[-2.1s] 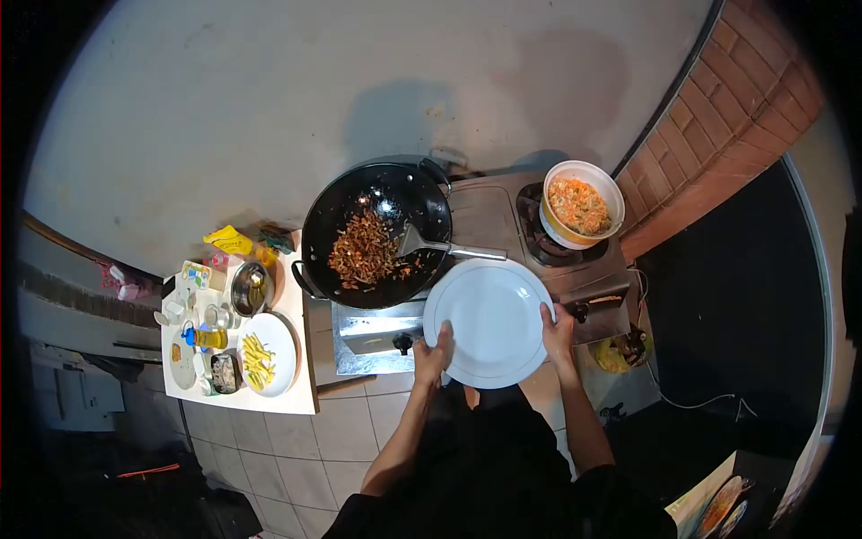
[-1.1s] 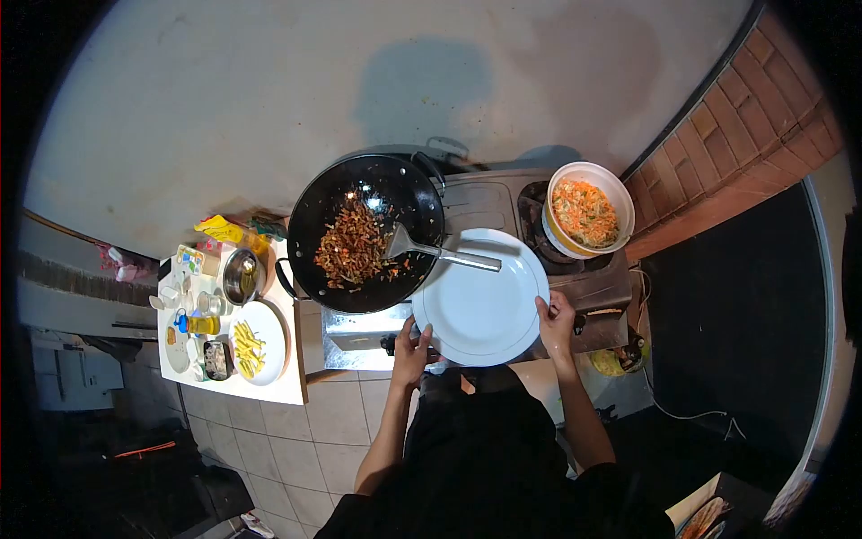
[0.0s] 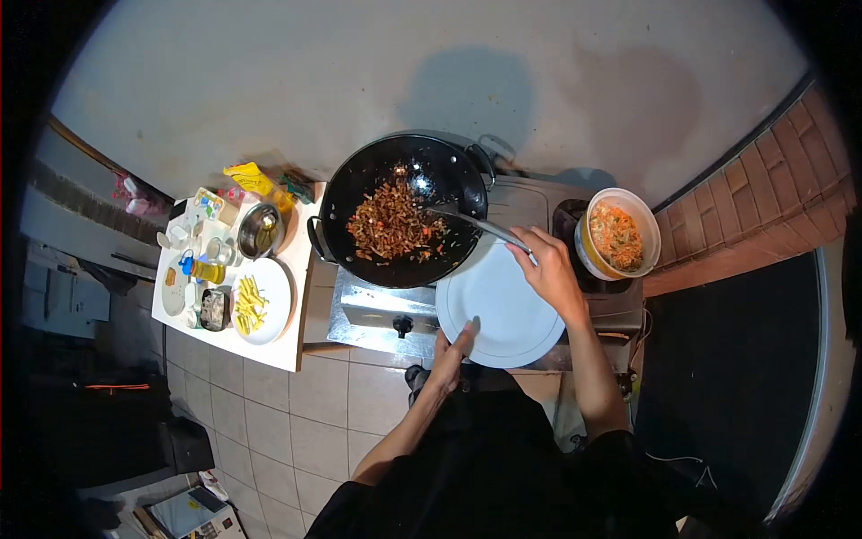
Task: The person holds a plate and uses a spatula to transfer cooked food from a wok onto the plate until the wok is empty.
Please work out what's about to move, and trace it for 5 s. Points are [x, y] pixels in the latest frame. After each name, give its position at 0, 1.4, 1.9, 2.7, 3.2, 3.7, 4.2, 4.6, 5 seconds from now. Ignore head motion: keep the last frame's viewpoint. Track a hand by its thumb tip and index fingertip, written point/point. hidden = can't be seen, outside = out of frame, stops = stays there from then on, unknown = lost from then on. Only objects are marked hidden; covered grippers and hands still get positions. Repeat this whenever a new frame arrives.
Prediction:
large white plate: [500, 305] [328, 382] [276, 408] [265, 402] [270, 388] [281, 381] [294, 375] [321, 353] [312, 346]
slotted metal spatula: [474, 222] [441, 211] [435, 209] [437, 213] [437, 216] [438, 215] [449, 182] [418, 170] [387, 183]
left hand: [468, 321]/[464, 313] [322, 420]/[322, 420] [273, 439]/[280, 442] [269, 439]/[266, 435] [265, 420]/[269, 417] [273, 414]/[280, 416] [283, 416]/[282, 411] [294, 388]/[298, 384] [283, 372]/[287, 368]
right hand: [513, 245]/[514, 225] [449, 177]/[457, 185] [442, 173]/[452, 180] [445, 181]/[456, 186] [444, 185]/[452, 190] [449, 187]/[454, 190] [452, 151]/[460, 160] [420, 148]/[423, 148] [393, 179]/[387, 172]

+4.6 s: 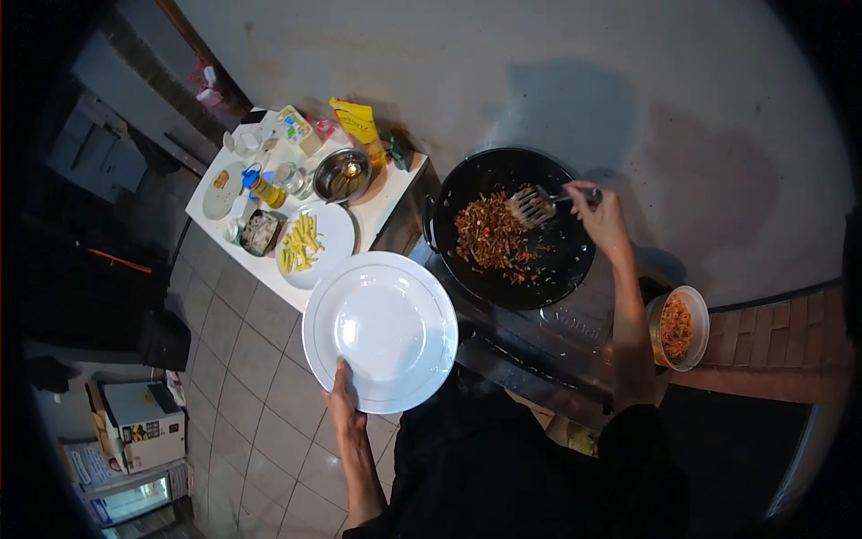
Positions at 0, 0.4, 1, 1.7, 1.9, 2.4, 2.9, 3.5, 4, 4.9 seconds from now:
large white plate: [380, 331] [370, 320] [365, 309] [373, 315] [371, 320] [383, 310] [426, 297] [466, 293] [461, 294] [437, 290]
slotted metal spatula: [555, 201] [528, 202] [568, 213] [542, 221] [548, 224] [572, 224] [605, 210] [552, 252] [537, 264] [489, 258]
brown stir-fried food: [490, 233] [490, 233] [490, 233] [490, 233] [484, 230] [500, 225] [527, 215] [478, 275] [463, 279] [436, 281]
left hand: [340, 358]/[340, 351] [329, 335]/[332, 330] [326, 320]/[329, 315] [329, 325]/[333, 321] [326, 329]/[329, 324] [322, 313]/[332, 309] [355, 297]/[369, 294] [378, 295]/[399, 292] [373, 300]/[395, 295] [350, 301]/[379, 302]
right hand: [570, 184]/[568, 183] [540, 203]/[535, 193] [587, 199]/[588, 207] [573, 195]/[558, 207] [584, 200]/[568, 210] [630, 198]/[614, 205] [672, 176]/[653, 188] [600, 205]/[578, 232] [573, 246]/[556, 249] [551, 286]/[538, 281]

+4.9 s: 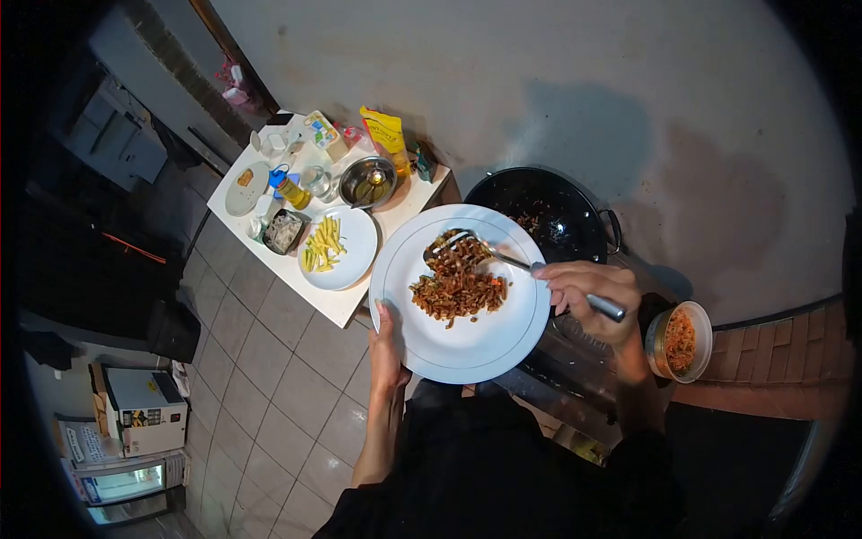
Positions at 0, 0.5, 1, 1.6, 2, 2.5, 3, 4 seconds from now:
large white plate: [459, 294] [456, 296] [431, 319] [417, 349] [423, 347] [425, 350] stops
slotted metal spatula: [513, 263] [533, 258] [596, 229] [531, 190] [535, 220] [566, 227] [554, 212] [552, 235]
brown stir-fried food: [457, 287] [453, 297] [429, 320] [416, 353] [421, 350] [422, 355] stops
left hand: [378, 299]/[403, 303] [374, 302]/[400, 301] [356, 333]/[376, 327] [349, 371]/[369, 370] [354, 363]/[374, 361] [357, 367]/[372, 363] stops
right hand: [565, 289]/[554, 285] [599, 269]/[581, 267] [627, 197]/[619, 205] [555, 195]/[545, 184] [561, 221]/[550, 211] [587, 229]/[577, 220] [562, 210]/[554, 198] [578, 196]/[568, 213]

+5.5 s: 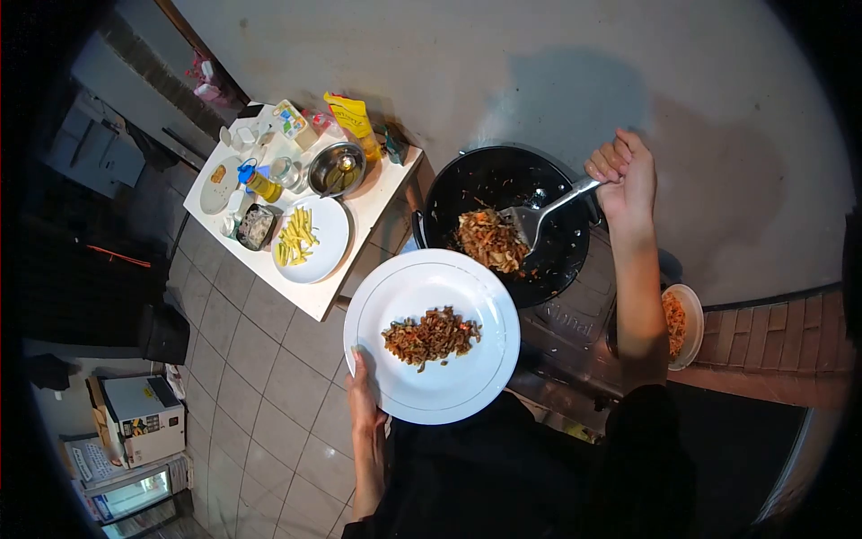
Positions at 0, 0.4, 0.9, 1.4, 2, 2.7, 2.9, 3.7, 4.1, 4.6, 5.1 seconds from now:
large white plate: [431, 336] [448, 323] [451, 319] [447, 316] [443, 315] [435, 315] [434, 316] [431, 320] [431, 323] [412, 341] [394, 351]
slotted metal spatula: [551, 208] [511, 268] [504, 283] [508, 285] [514, 270] [483, 298] [467, 309] [462, 309] [500, 262] [561, 205] [540, 197]
brown stir-fried food: [430, 337] [449, 315] [451, 311] [447, 308] [445, 310] [435, 311] [428, 315] [429, 316] [431, 323] [412, 339] [392, 348]
left hand: [353, 348]/[373, 344] [361, 332]/[387, 334] [369, 328]/[395, 332] [362, 326]/[386, 329] [361, 329]/[376, 331] [350, 330]/[373, 331] [347, 330]/[369, 333] [346, 335]/[367, 337] [351, 338]/[370, 335] [338, 359]/[356, 350] [322, 371]/[341, 365]
right hand: [621, 124]/[636, 159] [573, 182]/[586, 241] [582, 264]/[575, 302] [613, 311]/[598, 323] [615, 293]/[601, 316] [524, 409]/[566, 372] [476, 421]/[527, 391] [504, 399]/[540, 373] [638, 278]/[614, 312] [574, 160]/[574, 194] [551, 173]/[565, 180]

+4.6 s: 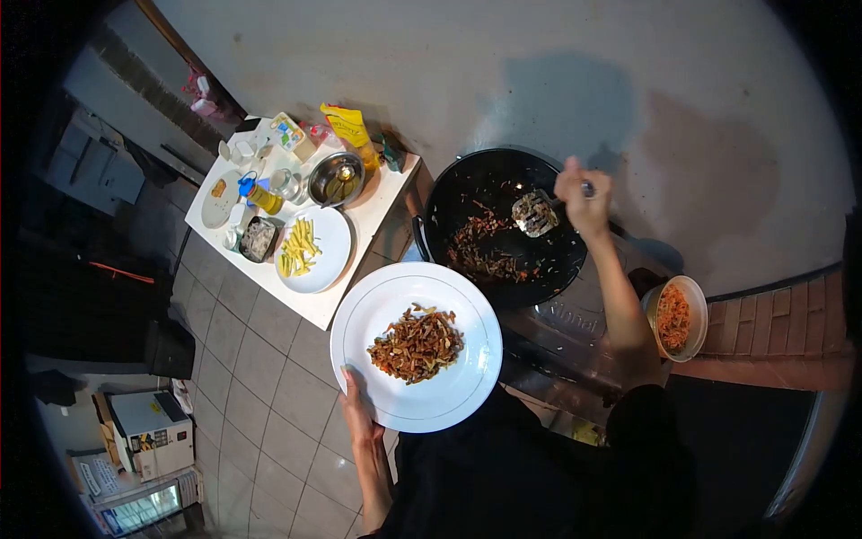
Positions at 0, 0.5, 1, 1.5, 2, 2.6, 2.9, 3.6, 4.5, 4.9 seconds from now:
large white plate: [416, 346] [399, 356] [383, 343] [374, 335] [394, 344] [441, 374] [480, 380] [555, 343] [558, 327] [561, 330]
slotted metal spatula: [558, 203] [537, 197] [525, 198] [517, 208] [506, 224] [509, 253] [568, 268] [609, 277] [598, 272] [602, 274]
brown stir-fried food: [416, 344] [397, 354] [383, 342] [373, 331] [394, 341] [441, 372] [481, 378] [557, 340] [560, 324] [563, 328]
left hand: [344, 366]/[361, 357] [328, 379]/[346, 373] [312, 358]/[328, 359] [305, 339]/[326, 334] [329, 347]/[343, 346] [380, 391]/[391, 382] [421, 395]/[429, 389] [512, 347]/[516, 355] [508, 328]/[512, 331] [516, 346]/[515, 340]
right hand: [568, 158]/[570, 192] [547, 172]/[561, 179] [551, 208]/[549, 191] [537, 234]/[538, 213] [534, 256]/[534, 234] [539, 274]/[533, 251] [595, 289]/[590, 265] [631, 302]/[629, 279] stops

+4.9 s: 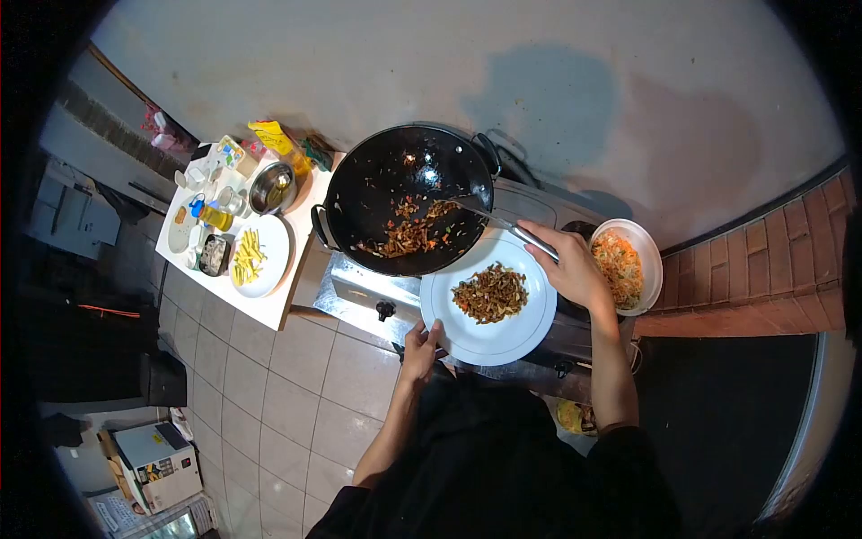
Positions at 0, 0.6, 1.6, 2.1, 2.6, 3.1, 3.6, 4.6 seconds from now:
large white plate: [489, 296] [490, 300] [493, 303] [493, 301] [494, 303] [493, 300] [488, 302] [386, 367]
slotted metal spatula: [496, 221] [471, 215] [431, 204] [442, 201] [400, 212] [385, 201] [443, 153] [381, 146]
brown stir-fried food: [490, 294] [492, 297] [496, 297] [496, 296] [488, 302] [487, 300] [491, 298] [386, 366]
left hand: [439, 317]/[442, 314] [441, 320]/[447, 318] [451, 319]/[445, 307] [452, 321]/[445, 307] [455, 319]/[448, 305] [454, 317]/[450, 306] [445, 315]/[452, 316] [343, 395]/[352, 391]
right hand: [531, 241]/[524, 219] [509, 233]/[502, 213] [454, 209]/[446, 192] [469, 209]/[464, 190] [396, 201]/[402, 198] [382, 186]/[390, 187] [440, 129]/[449, 130] [402, 140]/[395, 135]

